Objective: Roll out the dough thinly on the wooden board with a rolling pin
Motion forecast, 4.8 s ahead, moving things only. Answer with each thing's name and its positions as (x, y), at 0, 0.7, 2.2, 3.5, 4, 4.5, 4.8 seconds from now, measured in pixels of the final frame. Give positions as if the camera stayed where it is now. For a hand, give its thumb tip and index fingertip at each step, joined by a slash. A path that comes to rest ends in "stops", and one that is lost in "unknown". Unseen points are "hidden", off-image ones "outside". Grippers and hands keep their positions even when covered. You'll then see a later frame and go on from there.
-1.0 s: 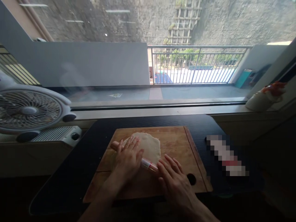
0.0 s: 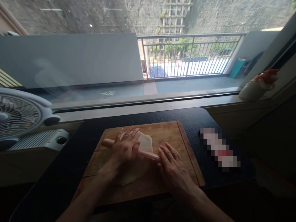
wooden rolling pin with red and white label: (136, 152) (142, 140) (137, 135) (119, 143) (113, 145) (116, 149) (104, 154)
left hand: (138, 143)/(141, 133) (149, 128)/(149, 123) (128, 133)/(127, 127) (105, 154)/(109, 142) (107, 160)/(104, 147) (111, 170)/(111, 154) (93, 174)/(94, 160)
right hand: (162, 163)/(158, 149) (165, 153)/(162, 142) (155, 127)/(156, 124) (118, 133)/(119, 132) (113, 134)/(114, 133) (119, 138)/(119, 132) (99, 138)/(102, 135)

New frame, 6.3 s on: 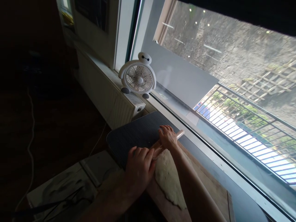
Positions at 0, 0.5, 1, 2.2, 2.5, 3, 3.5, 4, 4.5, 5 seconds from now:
wooden rolling pin with red and white label: (158, 152) (161, 156) (165, 161) (165, 156) (176, 157) (183, 161) (186, 160) (185, 154) (183, 149) (176, 146)
left hand: (154, 160)/(156, 151) (160, 164)/(161, 157) (162, 173)/(163, 163) (166, 167)/(166, 154) (172, 169)/(181, 157) (175, 158)/(177, 154) (178, 151)/(177, 145) (180, 147)/(177, 139) (181, 139)/(177, 133) (172, 142)/(170, 135)
right hand: (160, 129)/(159, 126) (163, 134)/(159, 132) (171, 142)/(166, 138) (170, 137)/(165, 135) (185, 154)/(183, 147) (189, 159)/(186, 152) (190, 158)/(188, 152) (190, 154)/(189, 149) (192, 145)/(189, 146) (182, 135)/(181, 134)

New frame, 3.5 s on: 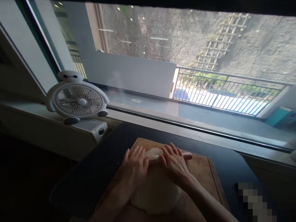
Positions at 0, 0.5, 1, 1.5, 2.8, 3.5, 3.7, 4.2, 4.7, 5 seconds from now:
wooden rolling pin with red and white label: (160, 158) (158, 153) (156, 148) (148, 150) (160, 164) (167, 153) (166, 154) (167, 150) (167, 149) (165, 163)
left hand: (147, 156)/(146, 149) (148, 150)/(146, 142) (148, 140)/(145, 135) (139, 150)/(138, 142) (155, 155)/(152, 146) (168, 138)/(166, 135) (166, 139)/(165, 135) (168, 136)/(167, 133) (168, 135)/(166, 134) (159, 158)/(159, 150)
right hand: (161, 155)/(161, 148) (161, 151)/(161, 145) (162, 139)/(162, 141) (149, 136)/(150, 134) (175, 178)/(170, 169) (185, 155)/(184, 154) (183, 162)/(181, 156) (184, 151)/(184, 152) (183, 148)/(183, 151) (184, 184)/(182, 166)

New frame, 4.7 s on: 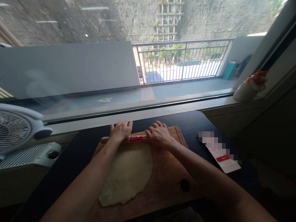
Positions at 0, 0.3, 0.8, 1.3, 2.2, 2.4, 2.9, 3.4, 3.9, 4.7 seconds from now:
wooden rolling pin with red and white label: (135, 138) (128, 154) (125, 163) (126, 159) (124, 157) (127, 177) (130, 181) (135, 184) (134, 179) (139, 177)
left hand: (132, 124)/(132, 123) (123, 152)/(123, 144) (119, 171)/(117, 157) (119, 158)/(118, 151) (118, 158)/(115, 150) (122, 198)/(123, 176) (123, 211)/(124, 187) (124, 213)/(125, 188) (131, 207)/(131, 183) (133, 209)/(136, 184)
right hand: (146, 131)/(150, 132) (149, 163)/(145, 149) (140, 155)/(141, 150) (129, 143)/(132, 144) (126, 143)/(130, 140) (138, 171)/(136, 156) (141, 169)/(139, 154) (143, 165)/(140, 151) (137, 163)/(136, 154) (143, 165)/(145, 151)

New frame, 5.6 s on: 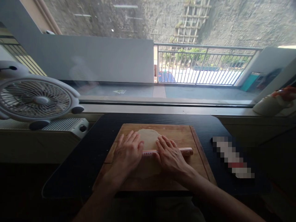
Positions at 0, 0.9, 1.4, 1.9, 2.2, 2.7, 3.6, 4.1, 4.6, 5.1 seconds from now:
wooden rolling pin with red and white label: (153, 153) (159, 159) (158, 154) (158, 151) (160, 164) (161, 171) (129, 162) (128, 160) (126, 160) (123, 160)
left hand: (142, 143)/(141, 135) (149, 150)/(147, 139) (151, 145)/(146, 135) (151, 141)/(147, 132) (153, 165)/(150, 150) (152, 177)/(151, 160) (122, 179)/(123, 160) (120, 178)/(123, 159) (118, 179)/(120, 161) (116, 181)/(118, 162)
right hand: (155, 150)/(155, 141) (169, 161)/(168, 146) (168, 149)/(168, 140) (167, 144)/(169, 144) (173, 170)/(172, 154) (178, 178)/(173, 161) (137, 141)/(138, 136) (132, 137)/(134, 137) (128, 135)/(131, 135) (125, 138)/(126, 137)

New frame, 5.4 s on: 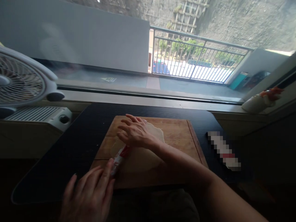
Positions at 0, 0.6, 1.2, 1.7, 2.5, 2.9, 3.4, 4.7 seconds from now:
wooden rolling pin with red and white label: (120, 158) (119, 156) (119, 152) (122, 149) (141, 145) (158, 131) (160, 127) (159, 132)
left hand: (112, 183)/(113, 162) (111, 182)/(111, 162) (123, 144)/(120, 136) (128, 145)/(125, 133) (128, 150)/(126, 136) (154, 117)/(149, 113) (155, 109)/(150, 106) (155, 112)/(151, 110)
right hand: (118, 134)/(118, 130) (117, 133)/(116, 129) (137, 152)/(137, 136) (143, 157)/(141, 138) (167, 150)/(163, 147) (177, 143)/(173, 133) (180, 137)/(177, 128) (175, 143)/(173, 134)

